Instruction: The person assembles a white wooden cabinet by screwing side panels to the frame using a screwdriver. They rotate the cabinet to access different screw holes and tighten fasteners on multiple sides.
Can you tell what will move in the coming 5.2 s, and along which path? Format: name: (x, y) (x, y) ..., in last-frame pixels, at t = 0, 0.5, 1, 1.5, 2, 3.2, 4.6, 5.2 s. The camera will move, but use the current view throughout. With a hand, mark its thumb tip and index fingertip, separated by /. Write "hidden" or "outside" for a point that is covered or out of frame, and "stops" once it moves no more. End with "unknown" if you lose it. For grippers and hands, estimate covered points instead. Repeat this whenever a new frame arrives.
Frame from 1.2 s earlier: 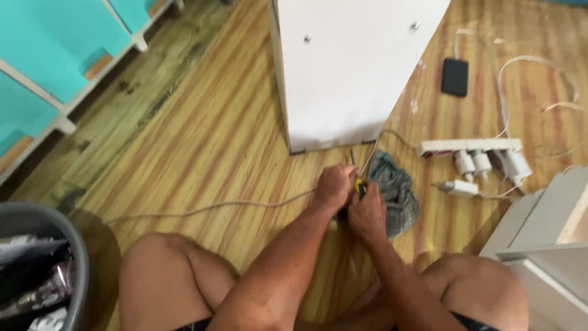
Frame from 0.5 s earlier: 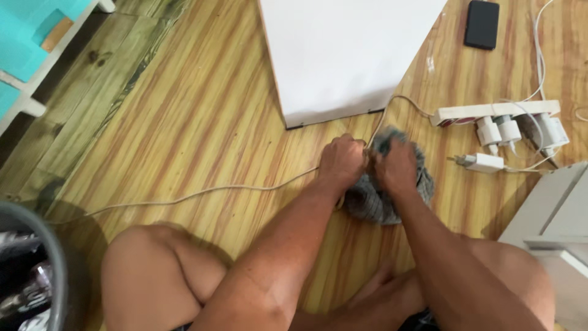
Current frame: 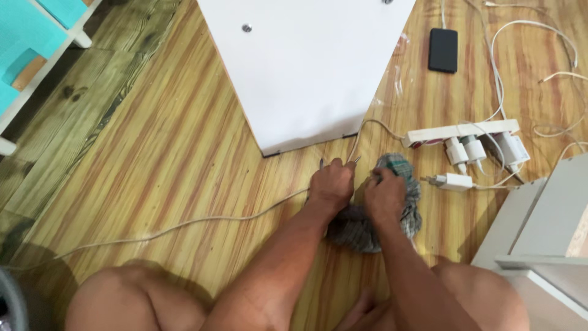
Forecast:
green and yellow screwdriver: (322, 165) (321, 166) (318, 215) (320, 215) (320, 216) (324, 217) (320, 216) (319, 218)
grey checked cloth: (379, 210) (384, 196) stops
left hand: (346, 178)/(348, 172) (352, 165)/(346, 166) (338, 155)/(345, 155) (345, 147)/(346, 150) (345, 143)/(348, 147) (344, 148)/(349, 150) (340, 142)/(347, 147) (339, 143)/(345, 152)
right hand: (374, 178)/(378, 172) (358, 168)/(357, 162) (348, 155)/(348, 151) (349, 152)/(349, 152) (351, 147)/(350, 144) (351, 147)/(353, 151) (348, 145)/(353, 145) (348, 145)/(349, 150)

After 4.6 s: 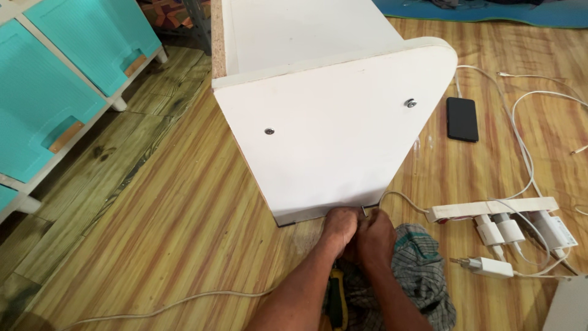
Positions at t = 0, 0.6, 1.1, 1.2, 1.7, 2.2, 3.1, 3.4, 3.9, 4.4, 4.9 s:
green and yellow screwdriver: (336, 292) (334, 294) (337, 294) (337, 292) (341, 289) (342, 315) (326, 297) (303, 310) (254, 298) (261, 307) (303, 291)
grey checked cloth: (413, 279) (413, 279) (413, 279) (413, 279) (413, 279) (414, 326) (420, 291) (408, 300) stops
left hand: (357, 211)/(364, 216) (356, 213)/(363, 221) (352, 215)/(355, 229) (349, 217)/(351, 230) (337, 240)/(332, 244) (344, 258)/(340, 261) (332, 234)/(336, 248) (300, 249)/(295, 251) (242, 249)/(243, 255) (250, 255)/(252, 260) (297, 244)/(301, 251)
right hand: (365, 215)/(370, 215) (365, 215)/(367, 219) (364, 216)/(368, 219) (364, 215)/(367, 219) (362, 237)/(364, 230) (392, 256)/(401, 261) (424, 251)/(425, 244) (377, 283)/(390, 256) (272, 256)/(272, 251) (258, 284)/(253, 268) (322, 240)/(323, 237)

